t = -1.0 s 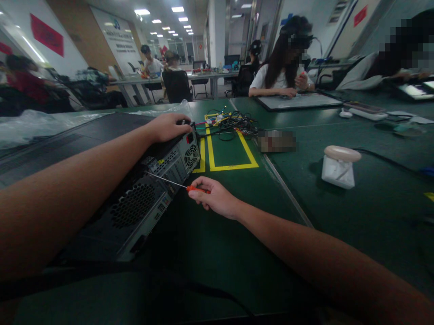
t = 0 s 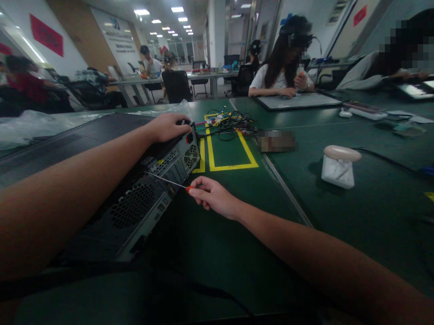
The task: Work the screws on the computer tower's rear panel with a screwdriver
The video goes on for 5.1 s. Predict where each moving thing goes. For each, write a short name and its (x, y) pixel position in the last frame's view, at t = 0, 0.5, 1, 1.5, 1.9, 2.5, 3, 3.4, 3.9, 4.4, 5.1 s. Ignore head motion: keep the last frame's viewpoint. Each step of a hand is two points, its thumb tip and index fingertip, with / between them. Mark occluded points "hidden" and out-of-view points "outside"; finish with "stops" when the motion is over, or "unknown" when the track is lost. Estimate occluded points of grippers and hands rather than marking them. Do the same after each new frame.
right hand: (183, 193)/(191, 192) (183, 199)/(192, 190) (184, 198)/(192, 190) (183, 197)/(187, 193) (181, 200)/(193, 190) (180, 202)/(192, 194) (178, 200)/(189, 197) (181, 197)/(187, 200) (183, 195)/(187, 203) (182, 203)/(190, 195) (184, 206)/(193, 198)

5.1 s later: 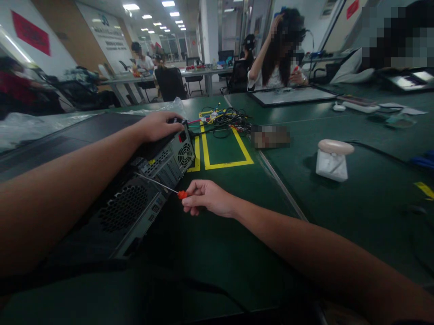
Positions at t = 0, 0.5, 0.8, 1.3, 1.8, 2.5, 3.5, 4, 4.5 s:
right hand: (177, 206)/(187, 197) (179, 191)/(181, 196) (177, 206)/(187, 193) (177, 200)/(184, 198) (177, 198)/(181, 199) (176, 197)/(183, 201) (178, 192)/(182, 202) (177, 203)/(185, 195) (176, 200)/(183, 197)

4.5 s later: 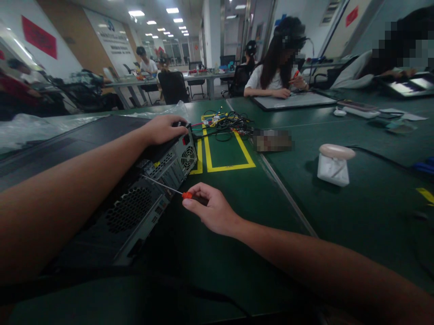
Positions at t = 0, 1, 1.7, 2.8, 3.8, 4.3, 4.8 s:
orange and black screwdriver: (184, 195) (184, 194) (186, 196) (200, 212) stops
smartphone: (273, 141) (273, 141) (273, 141) (273, 140) (250, 144) (222, 143) (222, 144)
right hand: (179, 201)/(186, 199) (178, 201)/(186, 198) (180, 199)/(186, 200) (274, 155)/(263, 136) (247, 155)/(236, 137) (220, 152)/(209, 139) unknown

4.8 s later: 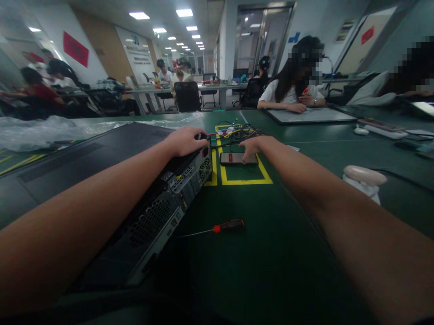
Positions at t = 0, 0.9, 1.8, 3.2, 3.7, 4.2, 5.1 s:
orange and black screwdriver: (216, 229) (216, 229) (216, 229) (215, 214) (208, 204) (208, 206) (203, 205)

